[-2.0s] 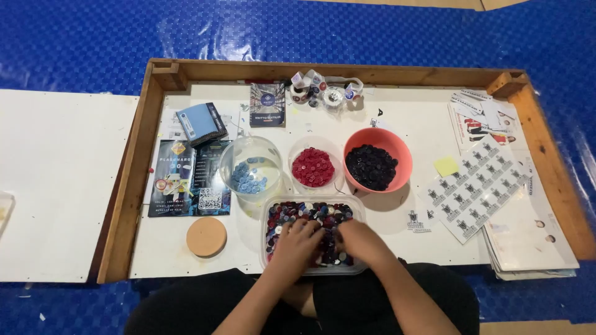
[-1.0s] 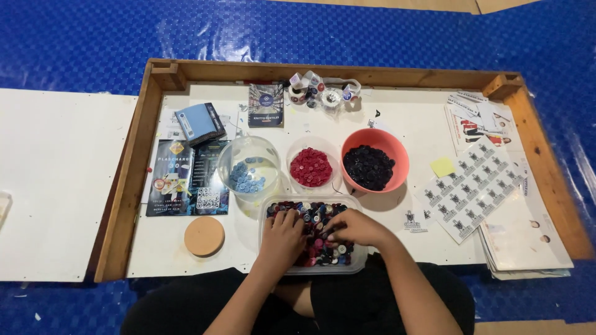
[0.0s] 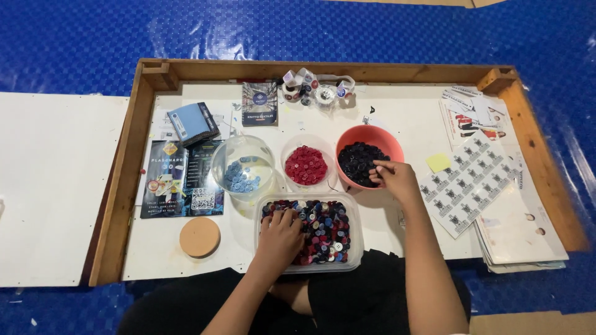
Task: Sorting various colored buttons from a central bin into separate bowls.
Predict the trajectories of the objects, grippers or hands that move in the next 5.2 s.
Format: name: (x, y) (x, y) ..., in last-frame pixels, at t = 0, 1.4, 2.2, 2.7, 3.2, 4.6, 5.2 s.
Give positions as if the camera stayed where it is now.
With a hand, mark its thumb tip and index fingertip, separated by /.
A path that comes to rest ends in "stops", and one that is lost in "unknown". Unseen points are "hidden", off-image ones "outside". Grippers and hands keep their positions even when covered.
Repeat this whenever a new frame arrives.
small bunch of dark buttons: hidden hidden (317, 223) (314, 222) (311, 222) (311, 218) (306, 216)
left hand: (301, 236)/(297, 225) (301, 237)/(297, 225) (315, 235)/(310, 222) (313, 233)/(312, 223) (316, 236)/(309, 222) (308, 219)/(311, 213) (306, 218)/(307, 211)
right hand: (372, 170)/(367, 162) (316, 238)/(315, 231) (321, 225)/(310, 216) (318, 221)/(308, 214) (313, 219)/(304, 214) (311, 219)/(306, 212) (306, 220)/(304, 214)

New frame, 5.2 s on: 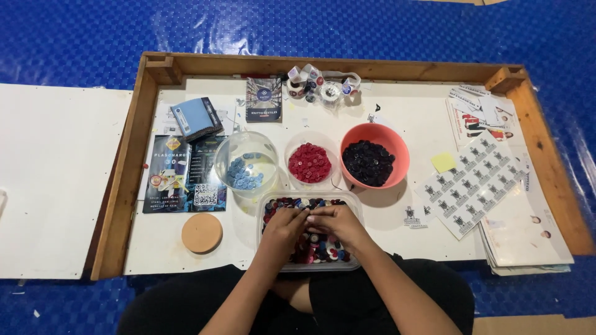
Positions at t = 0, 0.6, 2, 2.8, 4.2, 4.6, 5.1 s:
left hand: (308, 218)/(309, 210) (316, 227)/(308, 205) (312, 239)/(310, 234) (318, 232)/(314, 213) (302, 217)/(301, 206) (301, 217)/(301, 207) (313, 224)/(308, 216)
right hand: (308, 220)/(305, 213) (363, 176)/(361, 171) (334, 226)/(327, 208) (328, 213)/(323, 203) (318, 244)/(321, 242) (323, 241)/(319, 228) (322, 230)/(319, 225)

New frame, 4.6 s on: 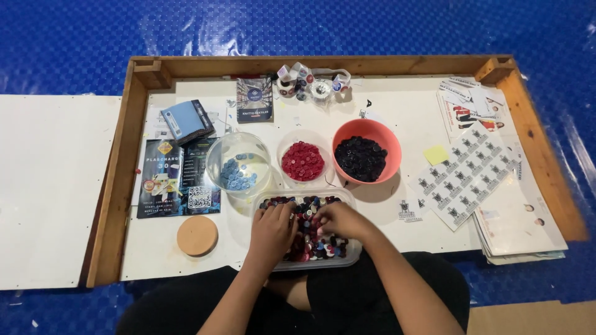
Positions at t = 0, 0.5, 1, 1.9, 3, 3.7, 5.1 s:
left hand: (295, 216)/(294, 206) (307, 222)/(302, 214) (303, 224)/(298, 222) (299, 224)/(295, 222) (293, 233)/(292, 214) (283, 253)/(286, 226) (275, 224)/(281, 215)
right hand: (318, 238)/(314, 226) (316, 228)/(313, 223) (322, 216)/(317, 211) (328, 237)/(332, 232) (317, 215)/(316, 198) (300, 249)/(293, 240) (296, 247)/(289, 226)

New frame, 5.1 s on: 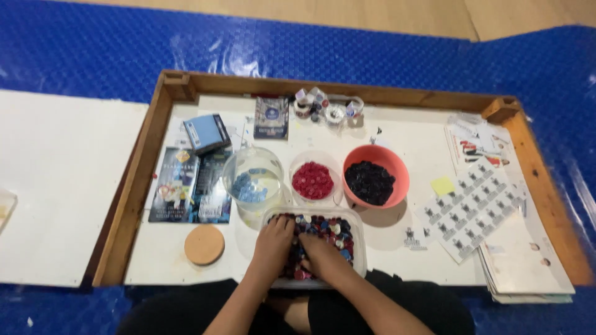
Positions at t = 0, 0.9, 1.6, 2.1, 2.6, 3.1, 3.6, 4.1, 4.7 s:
red button: hidden hidden (309, 229) (306, 241) (311, 218) hidden hidden hidden hidden
left hand: (285, 238)/(291, 229) (293, 258)/(293, 254) (306, 243)/(306, 220) (295, 232)/(301, 223) (293, 228)/(299, 220) (291, 229)/(296, 221) (284, 231)/(289, 224) (287, 239)/(291, 223) (288, 233)/(291, 225)
right hand: (303, 262)/(297, 241) (335, 256)/(330, 255) (311, 225)/(304, 229) (307, 249)/(303, 239) (312, 213)/(308, 214) (320, 212)/(317, 209) (319, 255)/(316, 254) (297, 263)/(294, 256) (299, 265)/(296, 258)

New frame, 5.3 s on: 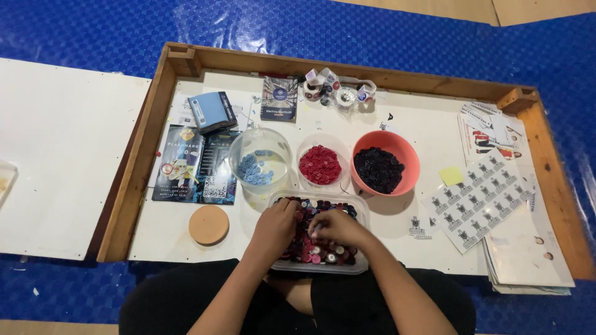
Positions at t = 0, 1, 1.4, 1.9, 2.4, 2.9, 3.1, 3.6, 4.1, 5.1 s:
red button: hidden (311, 215) (313, 214) (335, 173) (333, 176) hidden hidden hidden hidden hidden
left hand: (292, 215)/(297, 209) (310, 224)/(309, 217) (313, 223)/(310, 212) (313, 224)/(308, 219) (313, 224)/(307, 219) (313, 224)/(308, 217) (303, 219)/(300, 217) (296, 217)/(295, 219) (299, 228)/(304, 224) (304, 232)/(306, 229)
right hand: (314, 239)/(309, 231) (316, 220)/(315, 214) (314, 214)/(313, 208) (338, 176)/(335, 169) (334, 180)/(332, 172) (332, 184)/(328, 174) (319, 213)/(311, 207) (316, 235)/(307, 222) (343, 202)/(342, 199) (320, 229)/(319, 230)

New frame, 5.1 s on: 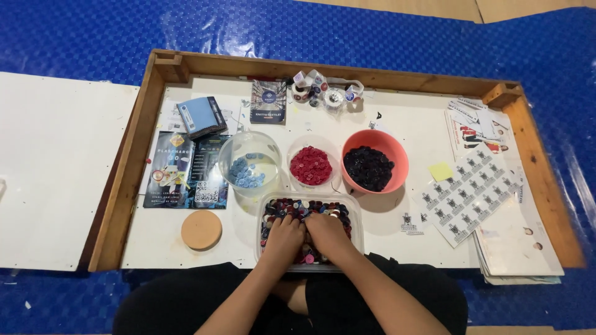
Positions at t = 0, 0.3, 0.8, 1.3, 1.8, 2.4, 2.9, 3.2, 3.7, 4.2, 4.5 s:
left hand: (298, 233)/(300, 230) (300, 234)/(301, 230) (298, 238)/(300, 236) (304, 220)/(303, 217) (304, 231)/(301, 214) (288, 238)/(291, 235) (293, 234)/(297, 227) (294, 230)/(296, 224) (294, 228)/(292, 218) (303, 222)/(297, 223) (299, 226)/(302, 216)
right hand: (314, 229)/(313, 231) (312, 229)/(308, 230) (311, 230)/(308, 230) (311, 224)/(308, 214) (356, 181)/(355, 175) (311, 227)/(309, 221) (315, 216)/(315, 213) (319, 219)/(316, 215) (314, 227)/(316, 221) (305, 227)/(303, 222) (320, 212)/(317, 209)

